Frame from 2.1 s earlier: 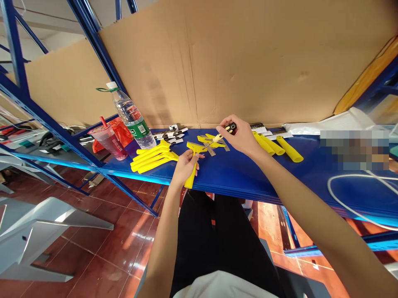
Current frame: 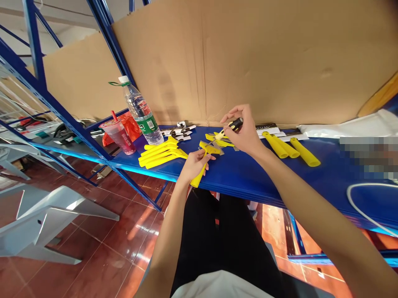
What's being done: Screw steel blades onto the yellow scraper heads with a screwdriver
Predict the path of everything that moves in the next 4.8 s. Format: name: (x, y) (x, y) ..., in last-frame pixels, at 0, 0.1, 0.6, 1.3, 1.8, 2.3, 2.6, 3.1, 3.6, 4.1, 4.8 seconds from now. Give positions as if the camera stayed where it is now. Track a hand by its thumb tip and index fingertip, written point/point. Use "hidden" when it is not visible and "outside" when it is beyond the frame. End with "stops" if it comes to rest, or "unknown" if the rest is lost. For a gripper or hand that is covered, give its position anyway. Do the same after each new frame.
right hand: (217, 126)/(225, 111) (217, 126)/(226, 111) (219, 125)/(228, 111) (218, 127)/(229, 111) (218, 127)/(227, 114) (219, 125)/(226, 119) (219, 126)/(227, 119) (219, 125)/(227, 119) (218, 126)/(226, 119) (216, 131)/(222, 121) (218, 128)/(227, 115)

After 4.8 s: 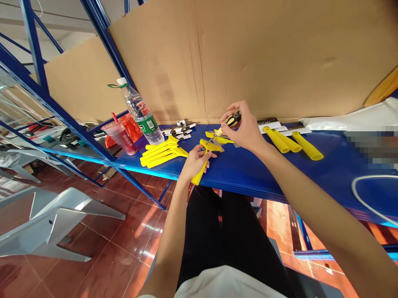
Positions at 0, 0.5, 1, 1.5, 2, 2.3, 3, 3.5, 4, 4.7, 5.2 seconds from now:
black and yellow screwdriver: (225, 128) (225, 128) (225, 127) (226, 128) (228, 126) (238, 115) (248, 118) (248, 121) (253, 119) (245, 122) (244, 122)
yellow scraper: (203, 161) (203, 161) (203, 161) (203, 161) (203, 161) (201, 161) (215, 137) (216, 136) (210, 135) (189, 140) (198, 140)
left hand: (215, 151)/(208, 150) (215, 151)/(205, 147) (215, 152)/(205, 147) (215, 151)/(204, 147) (214, 151)/(205, 148) (211, 149)/(203, 148) (226, 128)/(223, 127) (225, 128)/(225, 128) (217, 124)/(216, 124) (200, 142)/(201, 139) (198, 144)/(205, 139)
right hand: (216, 125)/(225, 111) (216, 123)/(226, 121) (217, 124)/(224, 112) (218, 123)/(227, 118) (222, 119)/(230, 115) (235, 105)/(243, 110) (239, 117)/(242, 121) (228, 125)/(241, 124) (233, 126)/(247, 123) (231, 127)/(241, 126) (231, 128)/(240, 126)

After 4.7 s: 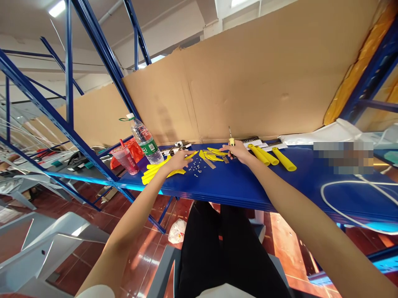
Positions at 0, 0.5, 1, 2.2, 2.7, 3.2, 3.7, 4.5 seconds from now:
black and yellow screwdriver: (231, 142) (230, 142) (231, 142) hidden (247, 138) (245, 138) (240, 144) (242, 140)
yellow scraper: (185, 159) (192, 159) (189, 158) (168, 157) (161, 161) stops
yellow scraper: (259, 155) (259, 155) (259, 155) (261, 156) (244, 138) (234, 141) (231, 141) (207, 135)
black and white packaging card: (252, 142) (252, 142) (252, 142) (248, 143) (234, 134) (229, 131) (230, 136) (223, 151)
left hand: (194, 160)/(196, 157) (193, 162)/(199, 157) (192, 161)/(197, 154) (169, 153)/(169, 153) (152, 156)/(153, 158) (213, 137)/(214, 137) (221, 135)/(225, 141) (221, 135)/(220, 141)
right hand: (221, 147)/(228, 145) (220, 147)/(228, 145) (219, 148)/(228, 146) (248, 152)/(256, 148) (240, 145)/(245, 142) (226, 139)/(242, 143) (224, 147)/(239, 148) (224, 145)/(239, 146)

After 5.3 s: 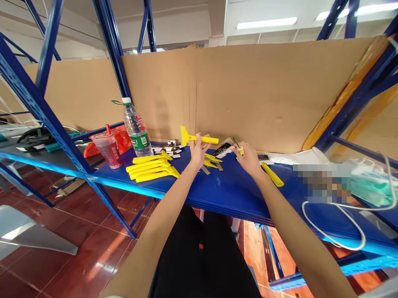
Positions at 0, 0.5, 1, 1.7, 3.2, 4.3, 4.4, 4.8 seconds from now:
black and yellow screwdriver: (241, 150) (205, 121) (205, 128) (203, 140) (204, 143) stops
yellow scraper: (198, 138) (205, 148) (190, 170) (188, 175) stops
black and white packaging card: (225, 148) (185, 122) (170, 147) stops
left hand: (200, 132)/(202, 134) (209, 139)/(207, 141) (199, 160)/(197, 163) (197, 164)/(191, 171) stops
right hand: (232, 146)/(236, 150) (193, 121)/(203, 122) unknown

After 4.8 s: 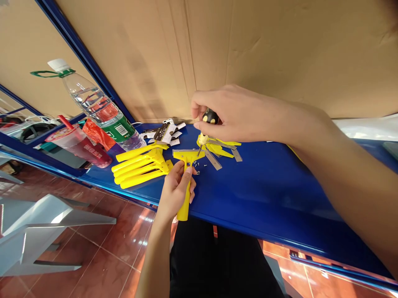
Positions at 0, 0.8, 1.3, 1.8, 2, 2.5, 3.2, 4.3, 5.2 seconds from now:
black and yellow screwdriver: (206, 129) (205, 128) (204, 130) (205, 131) (203, 121) (195, 129) (200, 133) (198, 128) (196, 132)
left hand: (198, 165)/(190, 171) (198, 165)/(190, 171) (197, 165)/(190, 172) (197, 166)/(190, 172) (198, 166)/(191, 172) (201, 167)/(192, 173) (201, 169)/(199, 176) stops
right hand: (203, 133)/(199, 124) (206, 131)/(197, 121) (202, 134)/(194, 124) (206, 128)/(202, 129) (203, 125)/(198, 125) (196, 134)/(192, 131) (193, 133)/(187, 124) (194, 134)/(188, 124) (198, 133)/(191, 126)

